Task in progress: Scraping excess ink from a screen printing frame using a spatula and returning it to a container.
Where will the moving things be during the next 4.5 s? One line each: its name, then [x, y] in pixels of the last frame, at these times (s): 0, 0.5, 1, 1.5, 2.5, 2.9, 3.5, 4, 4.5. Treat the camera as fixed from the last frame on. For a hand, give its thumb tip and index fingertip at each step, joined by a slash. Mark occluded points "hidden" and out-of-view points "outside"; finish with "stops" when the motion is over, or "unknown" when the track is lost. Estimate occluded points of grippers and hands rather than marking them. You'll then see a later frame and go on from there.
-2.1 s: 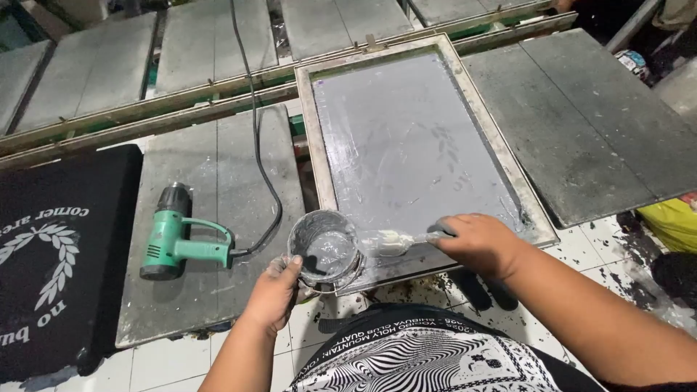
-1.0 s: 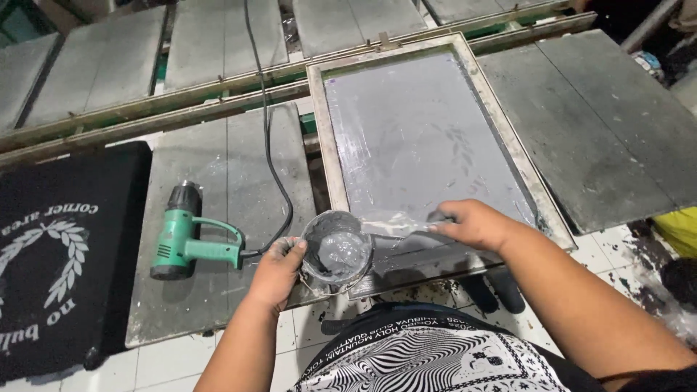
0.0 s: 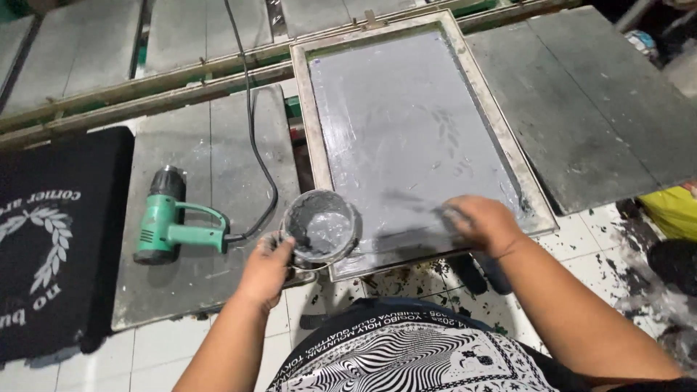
small bucket of gray ink: [321, 229] [310, 242] [313, 248] [307, 258] [311, 255] [308, 263] [308, 254] [306, 249] [307, 247]
ink-covered spatula: [427, 206] [447, 166] [401, 185] [371, 151] [385, 229] [398, 234] [421, 223] [440, 225] [424, 230]
left hand: [287, 238]/[285, 235] [284, 260]/[280, 258] [292, 265]/[283, 273] [284, 277]/[276, 284] [283, 268]/[278, 272] [279, 282]/[276, 285] [274, 267]/[273, 269] [282, 251]/[280, 256] [272, 258]/[273, 254]
right hand: [450, 218]/[445, 204] [464, 188]/[467, 182] [422, 192]/[418, 186] [391, 154]/[388, 153] [412, 227]/[405, 228] [417, 234]/[406, 233] [439, 225]/[432, 224] [453, 225]/[453, 219] [436, 227]/[436, 228]

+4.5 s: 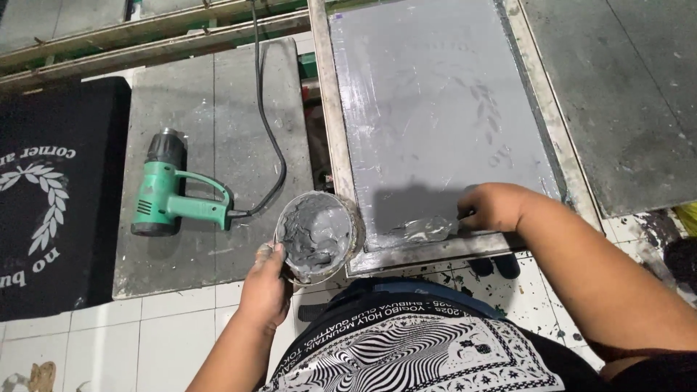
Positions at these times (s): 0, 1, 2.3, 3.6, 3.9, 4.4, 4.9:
small bucket of gray ink: [316, 234] [320, 230] [319, 225] [327, 232] stops
ink-covered spatula: [446, 225] [415, 233] [405, 237] [364, 225] [383, 227] [417, 229] [443, 208]
left hand: [277, 245]/[279, 238] [284, 235]/[281, 234] [281, 235]/[276, 236] [281, 228]/[282, 221] stops
right hand: [460, 225]/[459, 224] [432, 232]/[433, 232] [415, 238]/[418, 235] [401, 220]/[401, 222] [421, 224]/[424, 227] [446, 229]/[449, 230] [466, 223]/[469, 218]

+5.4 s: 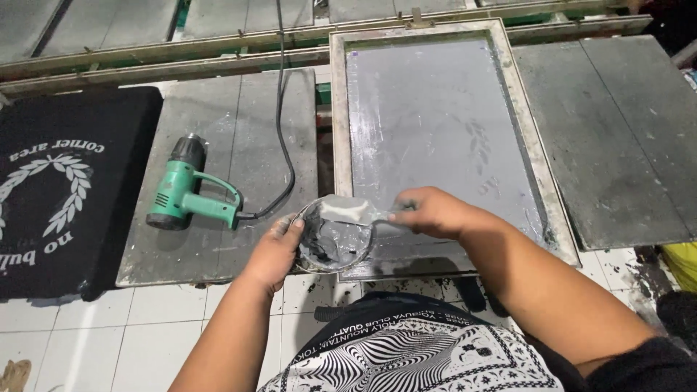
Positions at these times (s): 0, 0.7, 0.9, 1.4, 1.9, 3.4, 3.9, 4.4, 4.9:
small bucket of gray ink: [333, 236] [340, 233] [337, 233] [334, 234] [326, 240] [315, 258] stops
ink-covered spatula: [368, 213] [397, 204] [374, 218] [500, 195] [456, 224] [393, 226] [417, 232] [558, 199] [554, 227]
left hand: [299, 221]/[299, 220] [307, 215]/[305, 211] [307, 215]/[305, 212] [301, 214]/[300, 211] [290, 226]/[290, 224] [274, 250]/[274, 252] [283, 246]/[278, 252] [281, 246]/[265, 257] [275, 246]/[273, 251]
right hand: [390, 221]/[394, 224] [417, 207]/[411, 198] [402, 217]/[405, 223] [523, 221]/[523, 206] [464, 246]/[464, 247] [420, 232]/[416, 228] [439, 235]/[433, 228] [582, 192]/[575, 196] [577, 221]/[575, 228]

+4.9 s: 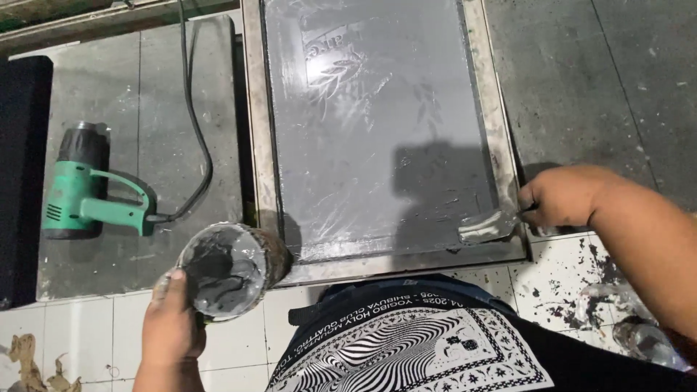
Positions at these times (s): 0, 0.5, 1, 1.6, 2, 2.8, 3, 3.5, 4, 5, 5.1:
small bucket of gray ink: [228, 270] [232, 267] [237, 263] [231, 264] [225, 267] [231, 262] [225, 263] [225, 262] [236, 260] [231, 253] [233, 251]
ink-covered spatula: [501, 223] [466, 245] [490, 198] [472, 195] [467, 227] [501, 227] [513, 226] [493, 230] [381, 229] [333, 258] [335, 261]
left hand: [176, 271]/[182, 270] [182, 268]/[191, 259] [190, 258]/[198, 251] [180, 259]/[194, 249] [178, 261]/[195, 254] [184, 257]/[201, 245] [177, 259]/[196, 248] [178, 256]/[197, 244] [187, 254]/[201, 241] [186, 235]/[202, 228] [186, 231]/[202, 226]
right hand: [526, 220]/[526, 224] [480, 254]/[491, 253] [536, 218]/[518, 206] [502, 235]/[493, 217] [484, 255]/[493, 263] [525, 226]/[531, 229] [540, 230]/[547, 228] [516, 229]/[528, 229] [404, 237]/[410, 234] [360, 281]/[368, 275] [363, 287]/[371, 281]

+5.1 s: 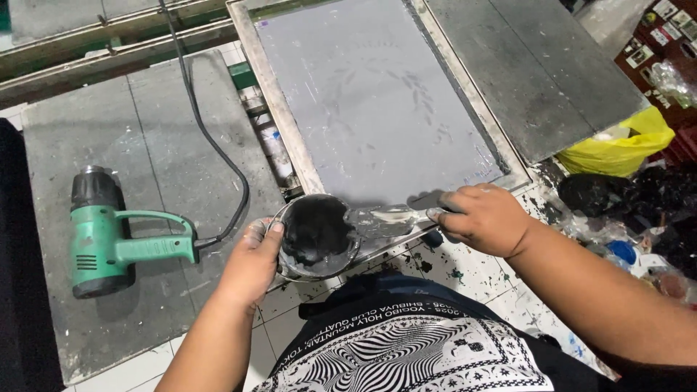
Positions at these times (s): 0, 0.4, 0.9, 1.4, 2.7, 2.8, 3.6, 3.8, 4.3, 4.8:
small bucket of gray ink: [317, 235] [320, 234] [318, 233] [323, 230] [306, 231] [305, 233] [303, 236] [310, 235] [316, 232] [310, 242]
ink-covered spatula: [407, 218] [415, 189] [384, 214] [392, 190] [480, 113] [486, 106] [466, 125] [448, 139] [400, 193] [426, 120]
left hand: [273, 225]/[275, 225] [280, 219]/[280, 221] [281, 215]/[284, 212] [292, 198]/[293, 199] [287, 260]/[278, 257] [293, 264]/[281, 256] [291, 271]/[277, 265] [300, 266]/[281, 263] [304, 265]/[284, 259] [295, 273]/[282, 265]
right hand: [442, 227]/[446, 221] [446, 202]/[442, 195] [412, 220]/[415, 218] [418, 196]/[415, 189] [503, 129]/[496, 113] [509, 120]/[504, 115] [496, 148]/[483, 147] [467, 159]/[465, 159] [422, 206]/[415, 198] [440, 129]/[442, 131]

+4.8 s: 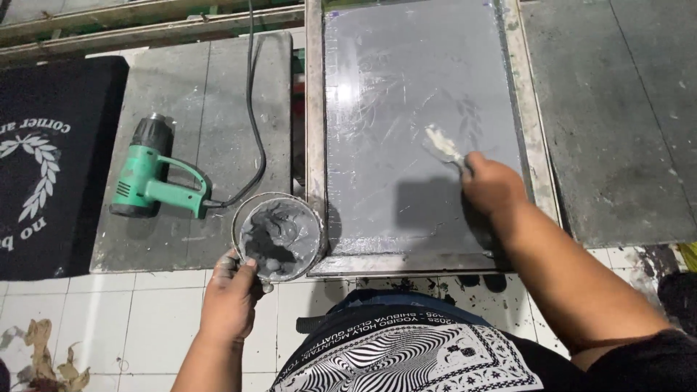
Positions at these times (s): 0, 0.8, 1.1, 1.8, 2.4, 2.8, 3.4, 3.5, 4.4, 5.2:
ink-covered spatula: [453, 155] [378, 201] [385, 140] [373, 224] [393, 222] [419, 224] [422, 221] [432, 218] [439, 228] [372, 232]
left hand: [252, 260]/[248, 248] [246, 270]/[241, 260] [246, 271]/[238, 263] [246, 271]/[240, 261] [245, 269]/[240, 260] [247, 269]/[244, 258] [248, 267]/[244, 254] [249, 267]/[245, 254] [248, 267]/[244, 257] [253, 266]/[251, 250]
right hand: [464, 169]/[470, 171] [400, 211]/[394, 207] [399, 145]/[407, 144] [389, 224]/[403, 225] [407, 228]/[409, 226] [446, 238]/[439, 240] [441, 230]/[437, 226] [454, 224]/[448, 219] [460, 231]/[457, 232] [390, 233]/[385, 230]

